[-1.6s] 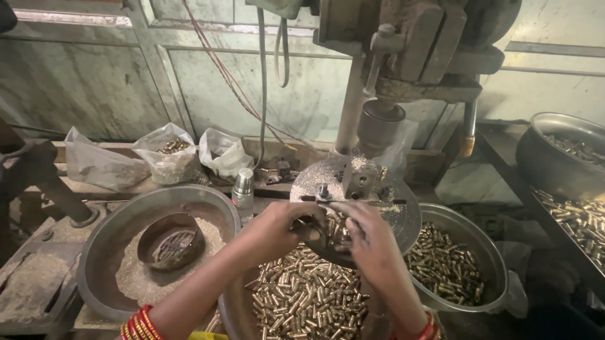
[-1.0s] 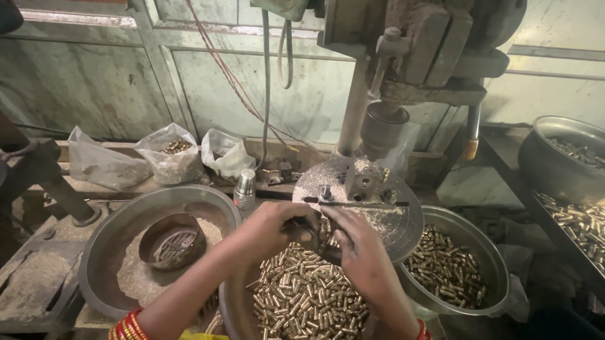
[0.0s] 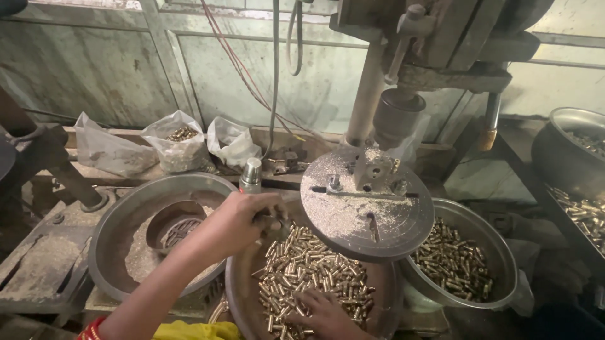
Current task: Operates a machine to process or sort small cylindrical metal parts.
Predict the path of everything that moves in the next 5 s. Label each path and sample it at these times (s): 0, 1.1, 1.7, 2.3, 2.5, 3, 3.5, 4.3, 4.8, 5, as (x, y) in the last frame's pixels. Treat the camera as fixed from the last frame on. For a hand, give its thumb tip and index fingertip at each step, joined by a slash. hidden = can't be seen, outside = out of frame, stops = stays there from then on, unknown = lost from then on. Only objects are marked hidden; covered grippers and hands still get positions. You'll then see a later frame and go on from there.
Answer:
round metal holder disc: (274, 223) (292, 198) (309, 190) (327, 201) (331, 201) (349, 198) (367, 209) (371, 218) (364, 198) (365, 200)
small brass pin: hidden hidden hidden hidden hidden hidden (447, 214) (387, 216) (373, 183) (371, 184)
left hand: (271, 225)/(284, 216) (286, 196)/(294, 180) (308, 186)/(306, 170) (331, 207)/(333, 195) (336, 206)/(337, 193) (352, 202)/(356, 190) (371, 214)/(377, 204) (369, 224)/(379, 208) (354, 199)/(362, 180) (355, 202)/(360, 183)
right hand: (300, 338)/(287, 318) (320, 281)/(302, 264) (348, 285)/(340, 269) (437, 258)/(434, 247) (426, 256)/(422, 237) (422, 257)/(420, 248) (455, 215)/(451, 203) (402, 209)/(395, 210) (396, 211)/(395, 196) (398, 212)/(395, 199)

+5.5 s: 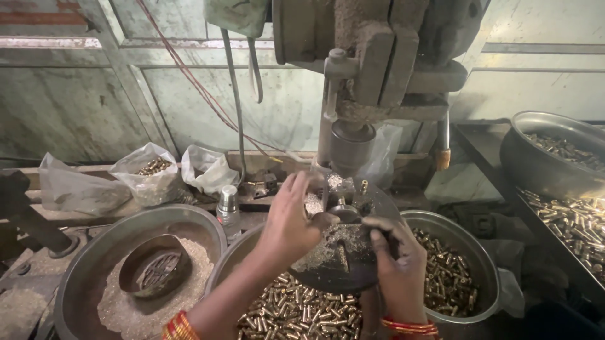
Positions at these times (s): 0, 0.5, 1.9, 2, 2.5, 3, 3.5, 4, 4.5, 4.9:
round metal holder disc: (344, 215) (345, 226) (316, 224) (312, 223) (323, 221) (331, 215) (336, 214) (338, 220) (337, 214) (320, 231)
drill press feed lever with wooden tip: (442, 153) (442, 153) (442, 153) (442, 153) (442, 153) (442, 153) (432, 145) (430, 150) (428, 154) (428, 154)
small brass pin: hidden hidden (404, 213) (387, 214) (343, 221) (334, 202) (333, 202) (336, 208) (333, 214) (331, 218)
left hand: (334, 218)/(320, 187) (330, 225)/(324, 177) (317, 231)/(322, 216) (313, 226)/(320, 212) (318, 225)/(330, 217) (325, 227)/(328, 209) (327, 220)/(316, 171) (336, 227)/(319, 177) (338, 219)/(343, 201) (321, 238)/(325, 222)
right hand: (375, 231)/(373, 219) (413, 111)/(412, 103) (408, 219)/(406, 209) (393, 219)/(391, 209) (359, 226)/(353, 212) (359, 228)/(353, 208) (406, 139)/(431, 111) (399, 108)/(402, 96) (385, 233)/(381, 231) (383, 253)/(378, 244)

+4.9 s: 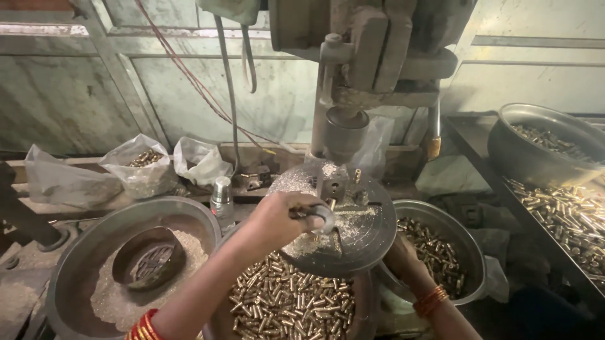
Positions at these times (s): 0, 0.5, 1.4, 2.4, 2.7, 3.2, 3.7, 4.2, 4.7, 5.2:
round metal holder disc: (321, 218) (330, 214) (338, 201) (336, 198) (333, 198) (314, 214) (300, 203) (320, 208) (317, 210) (317, 220)
small brass pin: (332, 205) (347, 223) (347, 223) (347, 223) (347, 223) (347, 223) (347, 223) (347, 223) hidden hidden
small brass pin: hidden (370, 203) (336, 189) (334, 185) (329, 195) (320, 212) (310, 230) stops
small brass pin: hidden hidden hidden hidden hidden hidden hidden (382, 201) (345, 201) (337, 215)
left hand: (323, 224)/(326, 209) (330, 221)/(334, 208) (331, 205)/(331, 184) (325, 203)/(313, 170) (331, 206)/(339, 186) (315, 219)/(318, 207) (302, 206)/(304, 193) (321, 210)/(327, 198) (316, 214)/(321, 200) (317, 223)/(319, 214)
right hand: (380, 241)/(374, 233) (387, 205)/(388, 195) (371, 209)/(371, 195) (400, 109)/(399, 105) (381, 226)/(380, 223) (374, 241)/(370, 234) (380, 242)/(375, 240) (389, 206)/(391, 193) (352, 209)/(350, 196) (348, 209)/(347, 202)

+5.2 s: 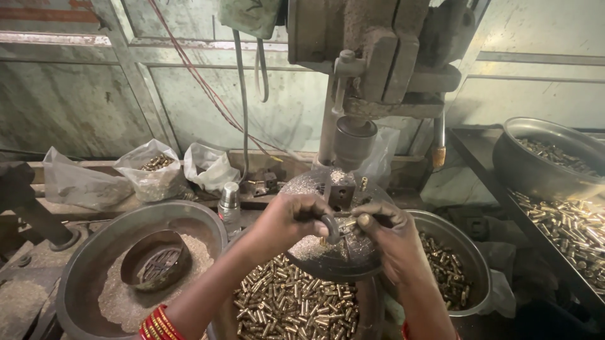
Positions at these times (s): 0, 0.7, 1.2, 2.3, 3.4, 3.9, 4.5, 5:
round metal holder disc: (329, 228) (332, 211) (342, 211) (341, 206) (324, 210) (330, 216) (334, 208) (340, 205)
drill press feed lever with wooden tip: (439, 150) (439, 150) (439, 150) (439, 150) (439, 150) (439, 150) (439, 150) (434, 134)
small brass pin: (348, 224) (341, 196) (343, 199) (340, 195) (343, 224) hidden hidden hidden
small brass pin: hidden hidden hidden hidden (379, 208) (347, 217) (336, 194) (338, 193)
left hand: (329, 231)/(331, 222) (330, 220)/(329, 207) (336, 221)/(341, 205) (329, 210)/(307, 170) (322, 215)/(328, 198) (326, 216)/(330, 211) (330, 212)/(333, 198) (333, 209)/(319, 162)
right hand: (359, 219)/(358, 212) (365, 214)/(365, 200) (378, 221)/(373, 212) (401, 108)/(399, 100) (391, 211)/(394, 200) (354, 220)/(353, 211) (367, 215)/(363, 205) (402, 136)/(418, 116)

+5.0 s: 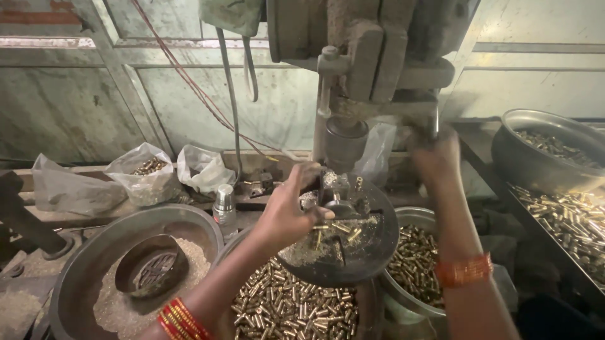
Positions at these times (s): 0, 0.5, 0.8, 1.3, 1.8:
round metal holder disc: (340, 210) (341, 208) (336, 201) (330, 229) (306, 224)
drill press feed lever with wooden tip: (436, 134) (434, 141) (433, 145) (434, 153) (434, 153)
left hand: (334, 215)/(317, 166) (336, 211)/(317, 170) (330, 214)/(333, 192) (339, 237)/(342, 223) (307, 226)/(315, 216)
right hand: (403, 136)/(418, 114) (394, 103)/(396, 96) (401, 162)/(394, 147) (387, 245)/(383, 243) (381, 218)/(380, 205)

